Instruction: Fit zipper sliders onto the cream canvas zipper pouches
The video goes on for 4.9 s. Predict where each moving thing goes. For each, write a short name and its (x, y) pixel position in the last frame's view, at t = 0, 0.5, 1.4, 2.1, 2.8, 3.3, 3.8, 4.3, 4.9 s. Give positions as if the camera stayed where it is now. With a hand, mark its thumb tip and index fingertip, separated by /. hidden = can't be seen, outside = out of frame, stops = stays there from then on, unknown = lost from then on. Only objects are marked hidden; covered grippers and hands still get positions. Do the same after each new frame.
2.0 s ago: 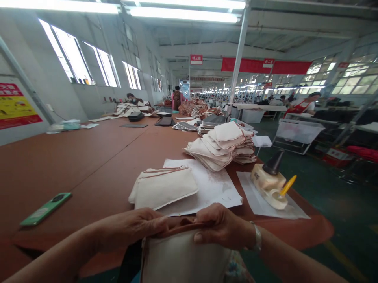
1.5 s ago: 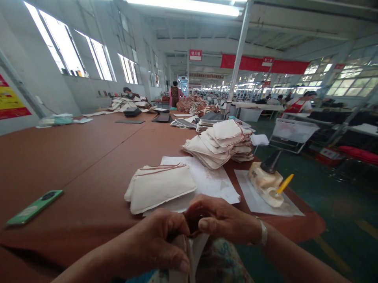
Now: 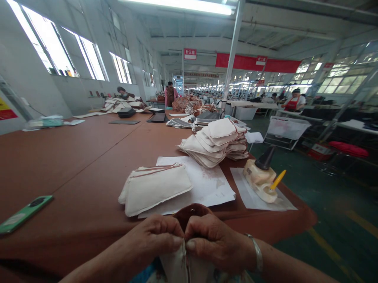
cream canvas zipper pouch: (185, 263) (186, 266) (193, 264) (188, 267) (194, 268) (193, 268) (198, 269) (194, 271) (192, 274)
left hand: (187, 248)/(180, 254) (183, 253)/(180, 258) (182, 255)/(179, 258) (184, 256)/(189, 263) (189, 251)/(182, 259) (190, 253)/(187, 258) (188, 270)/(188, 273) (196, 251)/(180, 260) (179, 260)/(184, 262)
right hand: (187, 251)/(194, 252) (189, 251)/(195, 250) (198, 228)/(196, 232) (196, 252)/(195, 259) (201, 253)/(201, 244) (204, 251)/(202, 255) (206, 247)/(202, 249) (191, 261)/(197, 253) (196, 255)/(195, 252)

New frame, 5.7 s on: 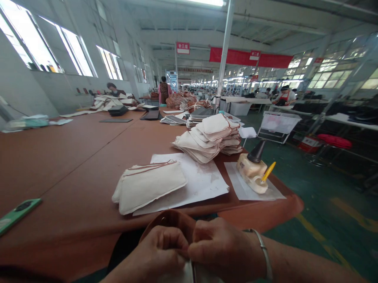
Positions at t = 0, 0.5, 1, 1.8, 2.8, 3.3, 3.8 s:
cream canvas zipper pouch: (190, 271) (200, 268) (197, 269) (195, 258) (192, 242) (173, 185) (219, 122)
left hand: (186, 263)/(186, 263) (187, 258)/(183, 265) (187, 254)/(180, 264) (188, 242)/(180, 247) (184, 235)/(185, 244) unknown
right hand: (199, 263)/(198, 268) (203, 229)/(199, 240) (200, 257)/(200, 260) (193, 241)/(195, 241) (198, 206)/(195, 204) (192, 151)/(191, 154) (213, 148)/(215, 148)

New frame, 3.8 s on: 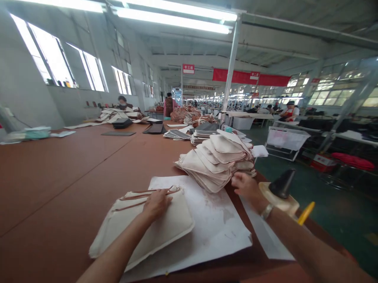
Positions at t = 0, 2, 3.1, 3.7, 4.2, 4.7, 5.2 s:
cream canvas zipper pouch: (155, 226) outside outside outside outside outside outside

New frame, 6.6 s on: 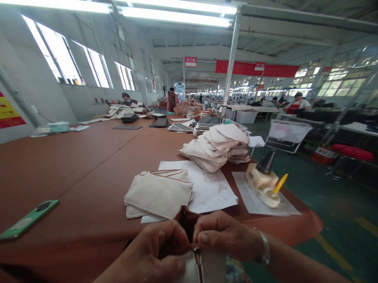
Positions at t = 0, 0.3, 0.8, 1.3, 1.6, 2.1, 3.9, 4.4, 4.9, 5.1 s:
cream canvas zipper pouch: (200, 266) (200, 270) (197, 271) (203, 272) (206, 274) (212, 276) (173, 263) (167, 250) (169, 267) (170, 261)
left hand: (193, 262)/(184, 257) (183, 252)/(192, 257) (181, 249)/(190, 252) (187, 252)/(194, 253) (190, 247)/(196, 240) (179, 261)/(194, 256) unknown
right hand: (200, 244)/(199, 253) (194, 268)/(193, 259) (195, 264)/(194, 264) (200, 258)/(195, 256) (200, 257)/(196, 260) (204, 252)/(201, 258) (184, 277)/(175, 235) (198, 222)/(196, 217) (181, 262)/(174, 236) (177, 250)/(178, 239)

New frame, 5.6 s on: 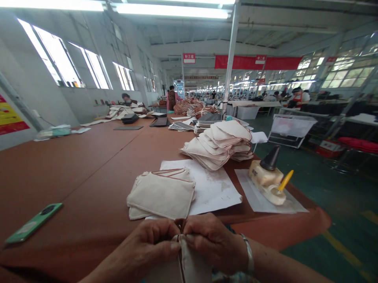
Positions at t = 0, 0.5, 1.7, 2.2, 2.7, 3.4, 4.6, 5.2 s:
cream canvas zipper pouch: (183, 265) (189, 262) (184, 276) (199, 278) (193, 280) (204, 274) (232, 130) (232, 130)
cream canvas zipper pouch: (161, 196) (161, 196) (161, 196) (161, 196) (161, 196) (161, 196) (163, 196) (165, 214)
left hand: (182, 245)/(174, 252) (186, 239)/(178, 251) (186, 243)/(181, 263) (195, 260)/(178, 282) (187, 259)/(173, 281) (194, 258)/(188, 277) (182, 180)/(181, 182) unknown
right hand: (191, 240)/(193, 249) (192, 234)/(197, 241) (200, 257)/(195, 267) (204, 250)/(197, 255) outside/(203, 274) (200, 259)/(201, 260) (213, 166)/(212, 165) (176, 183)/(177, 180)

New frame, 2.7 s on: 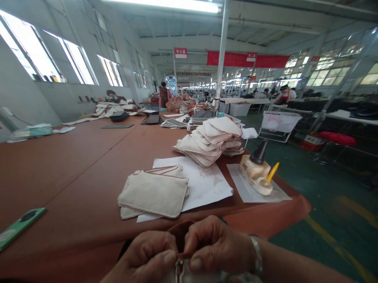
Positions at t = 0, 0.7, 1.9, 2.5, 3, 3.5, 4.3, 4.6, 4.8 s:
cream canvas zipper pouch: (183, 271) (194, 264) (223, 126) stops
cream canvas zipper pouch: (154, 194) (154, 194) (155, 194) (156, 211) (160, 249) (171, 260) (178, 256) (180, 258) (180, 259)
left hand: (176, 251)/(162, 274) (182, 249)/(177, 268) (174, 177)/(174, 179) unknown
right hand: (198, 275)/(192, 264) (188, 250)/(190, 252) (205, 162)/(204, 161) (168, 181)/(169, 177) (156, 209)/(139, 215) (172, 239)/(179, 247) (178, 242)/(180, 241) (185, 238)/(181, 239) (187, 239)/(181, 244)

